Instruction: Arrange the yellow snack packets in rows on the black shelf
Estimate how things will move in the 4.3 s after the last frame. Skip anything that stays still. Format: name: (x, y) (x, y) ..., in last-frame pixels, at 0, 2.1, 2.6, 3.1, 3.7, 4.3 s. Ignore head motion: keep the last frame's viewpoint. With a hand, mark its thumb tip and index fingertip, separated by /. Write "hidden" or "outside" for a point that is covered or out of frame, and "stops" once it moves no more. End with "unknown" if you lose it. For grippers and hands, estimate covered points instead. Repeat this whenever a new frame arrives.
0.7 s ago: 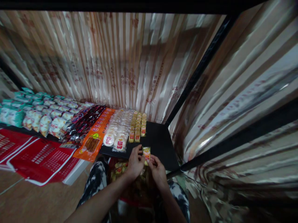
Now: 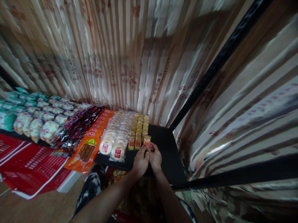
yellow snack packet with red label: hidden hidden (123, 191) (127, 196) (135, 189) (141, 180)
right hand: (148, 147)/(149, 144) (123, 197)/(120, 191) (131, 200)/(127, 190) (137, 203)/(134, 191) (143, 198)/(141, 188) (147, 191)/(145, 181)

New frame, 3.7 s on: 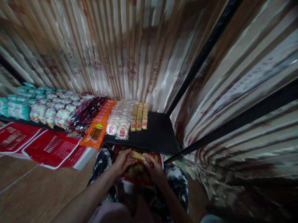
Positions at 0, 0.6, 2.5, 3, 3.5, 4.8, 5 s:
yellow snack packet with red label: (138, 156) (143, 150) hidden (151, 109) stops
left hand: (132, 151)/(135, 153) (143, 150)/(142, 147) unknown
right hand: (145, 162)/(143, 156) (148, 157)/(147, 151) unknown

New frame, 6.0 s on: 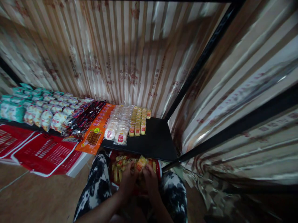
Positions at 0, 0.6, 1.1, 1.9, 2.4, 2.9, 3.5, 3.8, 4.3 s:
yellow snack packet with red label: (141, 164) (154, 142) (154, 122) (149, 117) stops
left hand: (136, 170)/(136, 164) (150, 147)/(151, 144) (156, 129)/(155, 126) (159, 122)/(157, 118) unknown
right hand: (144, 167)/(142, 166) (155, 146)/(154, 143) (155, 126)/(154, 124) (152, 123)/(150, 119) unknown

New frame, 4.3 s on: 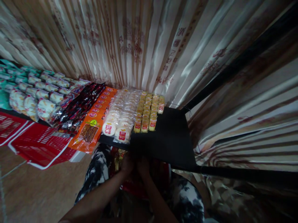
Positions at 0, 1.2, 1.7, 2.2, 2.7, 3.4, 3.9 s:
yellow snack packet with red label: hidden (148, 172) (158, 159) (170, 137) (167, 113) (163, 111) (161, 112)
right hand: (140, 160)/(137, 156) (156, 171)/(152, 162) (167, 162)/(164, 153) (169, 143)/(170, 135) (165, 117)/(166, 114) (164, 117)/(164, 114) (167, 130)/(167, 125)

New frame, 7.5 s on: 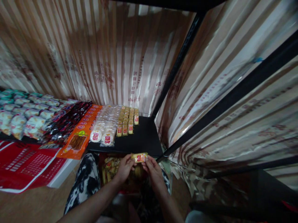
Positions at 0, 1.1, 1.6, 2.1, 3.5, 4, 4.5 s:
yellow snack packet with red label: (139, 158) (141, 126) (137, 122) stops
left hand: (135, 160)/(136, 158) (140, 135)/(140, 132) (143, 127)/(141, 123) unknown
right hand: (145, 159)/(145, 156) (142, 130)/(143, 127) (140, 125)/(139, 120) (139, 125)/(138, 121) (136, 163)/(134, 158) (136, 166)/(135, 161) (134, 166)/(133, 161)

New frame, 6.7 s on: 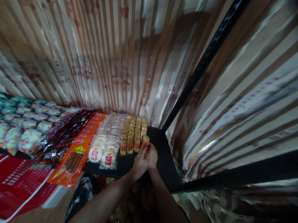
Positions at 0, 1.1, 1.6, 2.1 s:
left hand: (147, 156)/(147, 147) (147, 166)/(149, 159) (141, 219)/(145, 211) unknown
right hand: (147, 149)/(147, 143) (149, 161)/(148, 150) unknown

